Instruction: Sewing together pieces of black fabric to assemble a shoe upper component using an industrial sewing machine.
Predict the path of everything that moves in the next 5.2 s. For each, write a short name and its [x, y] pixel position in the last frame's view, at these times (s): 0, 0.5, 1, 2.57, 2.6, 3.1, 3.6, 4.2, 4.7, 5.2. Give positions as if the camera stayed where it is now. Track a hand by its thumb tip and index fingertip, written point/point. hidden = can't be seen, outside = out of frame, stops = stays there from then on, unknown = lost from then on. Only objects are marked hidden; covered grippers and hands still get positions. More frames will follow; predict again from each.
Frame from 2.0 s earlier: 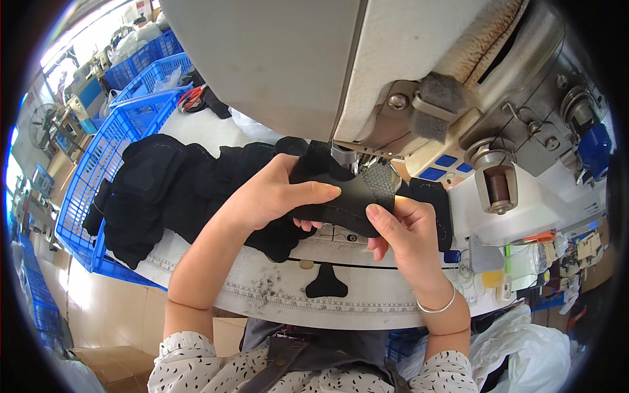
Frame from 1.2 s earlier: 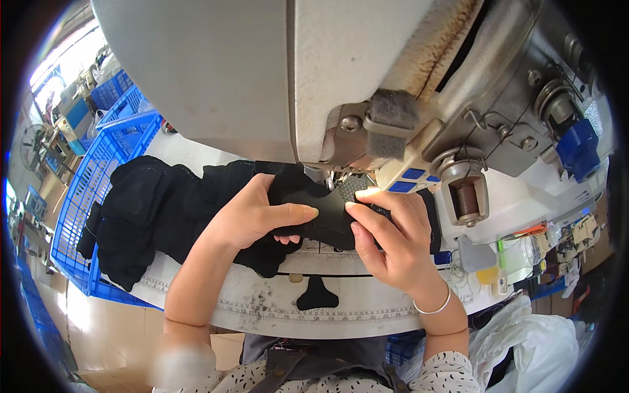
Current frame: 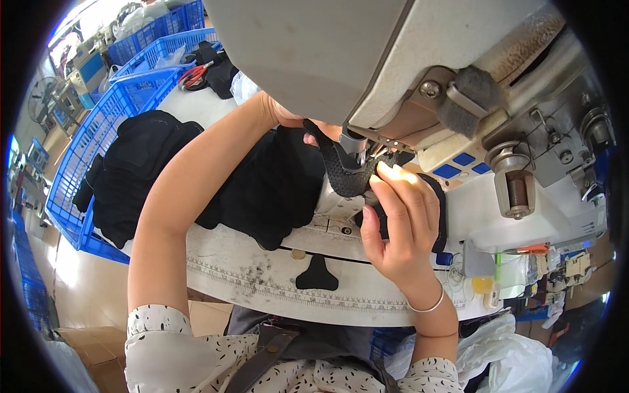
black mesh shoe tongue with patch: [344, 172] [343, 169] [344, 169] [335, 168] [335, 168] [328, 166] [318, 162] [314, 181] [323, 188] [319, 186]
left hand: [346, 127]/[353, 119] [343, 120]/[353, 109] [340, 119]/[350, 105] [324, 148]/[322, 144] [324, 148]/[322, 145] [325, 158]/[322, 166] [319, 165]/[319, 166] [346, 206]/[346, 203] [357, 209]/[361, 221] [352, 207]/[352, 216]
right hand: [372, 206]/[380, 180] [372, 210]/[378, 180] [374, 208]/[380, 180] [383, 202]/[381, 178] [383, 202]/[381, 178] [385, 203]/[383, 180] [386, 204]/[384, 180] [387, 199]/[384, 172] stops

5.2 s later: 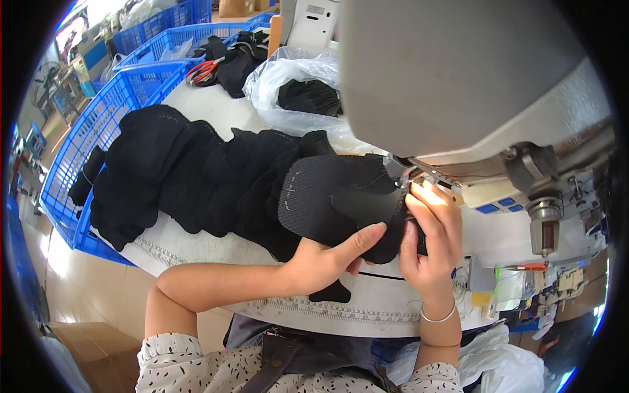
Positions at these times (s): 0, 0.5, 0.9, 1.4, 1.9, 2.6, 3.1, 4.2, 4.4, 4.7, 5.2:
black mesh shoe tongue with patch: [346, 203] [341, 199] [349, 205] [346, 204] [344, 202] [344, 194] [354, 178] [344, 168] [339, 165] [341, 168] [347, 208]
left hand: [379, 227]/[375, 234] [365, 227]/[363, 226] [383, 227]/[376, 236] [383, 225]/[377, 240] [372, 225]/[365, 236] [370, 211]/[364, 218] [367, 187]/[364, 196] [368, 176]/[368, 185] [365, 186]/[359, 191] [307, 62]/[324, 70] [343, 195]/[340, 184]

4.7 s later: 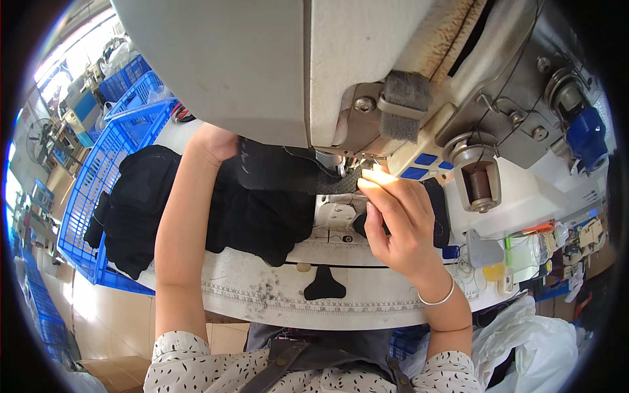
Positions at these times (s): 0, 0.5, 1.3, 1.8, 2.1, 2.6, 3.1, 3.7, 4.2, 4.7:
black mesh shoe tongue with patch: [295, 171] [307, 205] [329, 212] [339, 212] [337, 209] [338, 208] [336, 200] [334, 199] [334, 193] [330, 190]
left hand: [246, 86]/[269, 87] [300, 194]/[300, 185] [332, 220]/[337, 204] [337, 213]/[344, 212] [341, 216]/[344, 214] [346, 216]/[347, 208] [341, 197]/[340, 200] [328, 179]/[333, 187] [324, 169]/[330, 178] [316, 171]/[323, 185]
right hand: [377, 204]/[367, 186] [378, 207]/[369, 189] [392, 208]/[378, 190] [379, 218]/[362, 208] [379, 219]/[361, 209] [388, 207]/[378, 201] [383, 206]/[372, 201] [372, 213]/[359, 206] [383, 192]/[373, 185] [373, 213]/[362, 198]

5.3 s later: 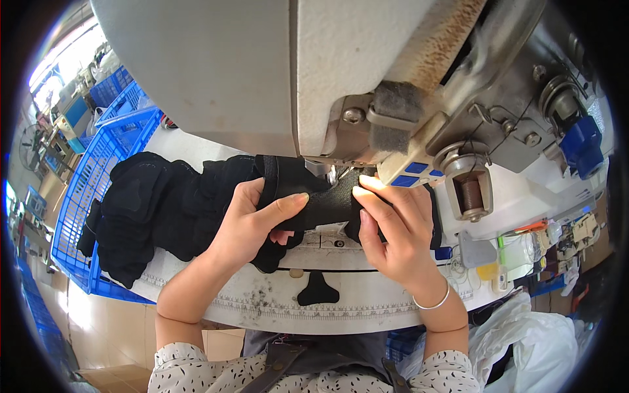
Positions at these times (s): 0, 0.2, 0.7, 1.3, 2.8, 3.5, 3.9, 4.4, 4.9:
black mesh shoe tongue with patch: [314, 196] [313, 197] [313, 199] [317, 200] [324, 198] [324, 197] [270, 221] [334, 355] [341, 363]
left hand: [307, 195]/[304, 202] [313, 206]/[315, 212] [322, 212]/[326, 220] [316, 208]/[314, 212] [324, 196]/[320, 216] [320, 192]/[316, 214] [262, 227]/[269, 229] [321, 364]/[320, 357] [328, 385]/[323, 360]
right hand: [372, 212]/[364, 194] [375, 211]/[366, 193] [376, 207]/[368, 189] [373, 211]/[367, 193] [372, 207]/[366, 183] [371, 208]/[367, 181] [387, 226]/[384, 201] [365, 363]/[374, 336] [369, 377]/[378, 369]

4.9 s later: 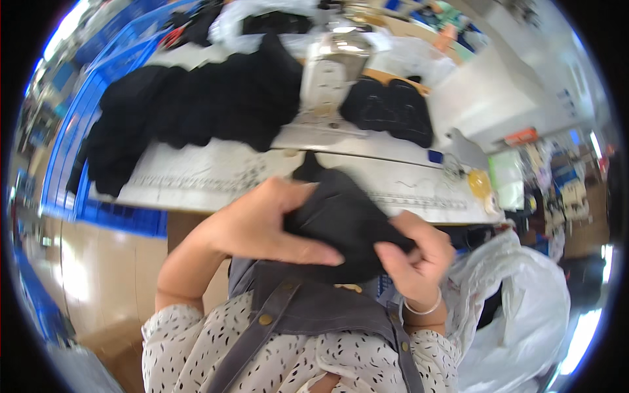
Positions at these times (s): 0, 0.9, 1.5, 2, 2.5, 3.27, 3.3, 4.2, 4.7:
black mesh shoe tongue with patch: [344, 224] [310, 222] [329, 224] [312, 206] [315, 224] [341, 249] [340, 249] [345, 253] [347, 263]
orange thread snips: [520, 137] [520, 137] [520, 137] [523, 157] [524, 181] [376, 288] [375, 288] [365, 289] [360, 298]
left hand: [330, 255]/[323, 226] [306, 231]/[305, 207] [309, 222]/[325, 234] [301, 217]/[320, 211] [297, 237]/[315, 241] [332, 265]/[315, 280] [331, 264]/[314, 280] [342, 274]/[335, 285] [347, 286]/[330, 293]
right hand: [377, 244]/[387, 232] [358, 300]/[350, 292] [342, 311]/[330, 302] [516, 149]/[516, 140] [516, 181]/[520, 176] [372, 301]/[375, 264] [371, 300]/[375, 263] [380, 282]/[366, 276] [377, 289]/[361, 286]

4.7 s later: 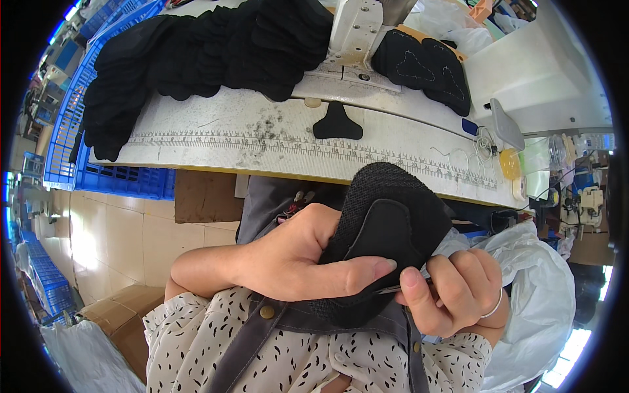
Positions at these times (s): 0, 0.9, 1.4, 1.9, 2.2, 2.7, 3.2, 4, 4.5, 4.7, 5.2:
black mesh shoe tongue with patch: [383, 241] [393, 232] [396, 237] [393, 226] [401, 225] [401, 223] [405, 231] [407, 240] [406, 244] stops
orange thread snips: [396, 288] [407, 282] [414, 270] [420, 273] [417, 286] [420, 289] [416, 295] [412, 301] [407, 303] stops
left hand: [382, 271]/[358, 277] [397, 245]/[402, 230] [366, 272]/[399, 228] [366, 263]/[388, 233] [369, 271]/[397, 249] [371, 273]/[399, 253] [372, 288]/[399, 261] [367, 298]/[405, 265] [367, 294]/[405, 267] [364, 292]/[403, 270] [354, 287]/[404, 271]
right hand: [413, 275]/[399, 272] [420, 270]/[413, 269] [419, 262]/[419, 253] [414, 271]/[422, 256] [421, 275]/[420, 272] [421, 276]/[420, 274] [424, 275]/[414, 280] [418, 284]/[412, 286] [415, 287]/[406, 289] stops

